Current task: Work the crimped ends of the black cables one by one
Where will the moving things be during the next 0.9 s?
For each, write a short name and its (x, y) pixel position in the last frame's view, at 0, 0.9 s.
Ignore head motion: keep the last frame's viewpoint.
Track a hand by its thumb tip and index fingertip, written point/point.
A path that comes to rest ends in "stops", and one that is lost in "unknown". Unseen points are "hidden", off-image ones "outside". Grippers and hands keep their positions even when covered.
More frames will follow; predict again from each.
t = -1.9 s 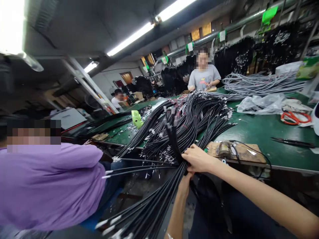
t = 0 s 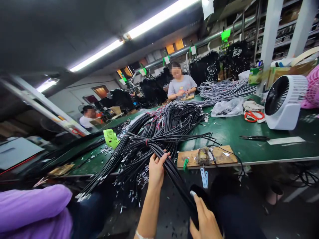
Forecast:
bundle of black cables with red tie: (156, 150) (162, 146)
left hand: (167, 154)/(161, 152) (199, 214)/(200, 210)
right hand: (197, 219)/(190, 195) (206, 222)/(198, 210)

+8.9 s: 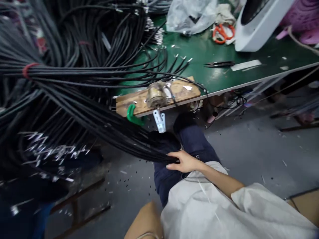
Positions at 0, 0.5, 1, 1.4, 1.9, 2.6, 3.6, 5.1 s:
bundle of black cables with red tie: (57, 90) (75, 104) (58, 95) (56, 95) (55, 96) (53, 96) hidden (57, 98)
right hand: (166, 167)/(163, 158) (166, 169)/(163, 160) (171, 164)/(166, 156) (180, 163)/(173, 157) (194, 155)/(188, 149) (200, 147)/(198, 144) (178, 8)/(184, 13) (217, 182)/(202, 165)

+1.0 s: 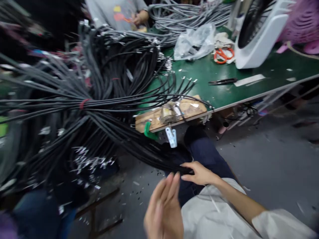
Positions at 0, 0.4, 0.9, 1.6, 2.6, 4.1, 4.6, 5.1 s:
left hand: (170, 194)/(173, 178) (193, 179)/(194, 161) (183, 170)/(185, 167) (179, 171)/(187, 169) unknown
right hand: (181, 178)/(177, 169) (190, 177)/(183, 170) (204, 170)/(197, 163) (209, 161)/(207, 158) (183, 56)/(188, 55) (233, 202)/(214, 181) (197, 162)/(193, 158) (178, 151)/(177, 159)

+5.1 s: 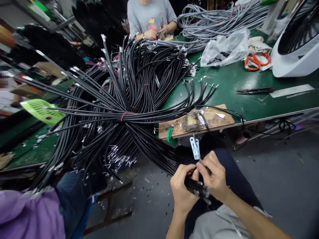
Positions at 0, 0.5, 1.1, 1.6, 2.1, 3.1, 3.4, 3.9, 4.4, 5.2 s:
left hand: (196, 171)/(198, 170) (196, 173)/(199, 174) (195, 177)/(198, 184) (190, 175)/(193, 182) (190, 172)/(194, 180) (195, 167)/(195, 169) (196, 165)/(197, 168) (200, 178)/(202, 176) (198, 178)/(200, 178) (199, 177)/(203, 175)
right hand: (201, 164)/(200, 173) (200, 165)/(197, 160) (199, 174)/(197, 170) (196, 170)/(194, 172) (198, 167)/(195, 170) (195, 137)/(190, 149) (201, 135)/(192, 148) (202, 182)/(200, 181) (202, 168)/(203, 177) (205, 160)/(208, 166)

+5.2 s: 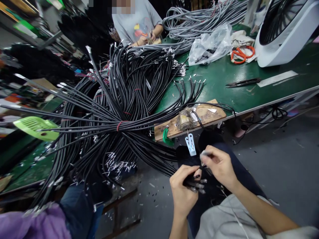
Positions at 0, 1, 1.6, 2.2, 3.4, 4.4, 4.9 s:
left hand: (198, 172)/(202, 171) (197, 170)/(199, 171) (193, 171)/(195, 178) (197, 168)/(197, 171) (201, 170)/(203, 170) (183, 180)/(182, 184) (193, 174)/(196, 174)
right hand: (202, 155)/(205, 161) (201, 162)/(201, 156) (194, 162)/(199, 167) (195, 159)/(202, 159) (201, 173)/(199, 168) (218, 47)/(219, 48) (193, 169)/(194, 169)

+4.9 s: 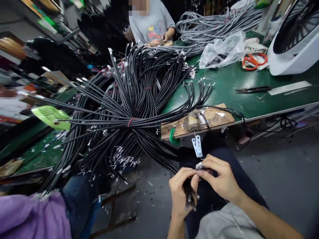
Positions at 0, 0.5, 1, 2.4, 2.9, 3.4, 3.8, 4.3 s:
left hand: (197, 175)/(200, 176) (198, 171)/(201, 172) (197, 169)/(200, 169) (200, 170)/(197, 171) (200, 162)/(201, 164) (205, 173)/(209, 174) (198, 170)/(198, 175) (202, 171)/(203, 170)
right hand: (198, 170)/(198, 170) (199, 165)/(203, 170) (202, 160)/(198, 164) (199, 138)/(199, 149) (201, 137)/(194, 146) (206, 175)/(204, 174) (209, 156)/(205, 161) (204, 162)/(205, 168)

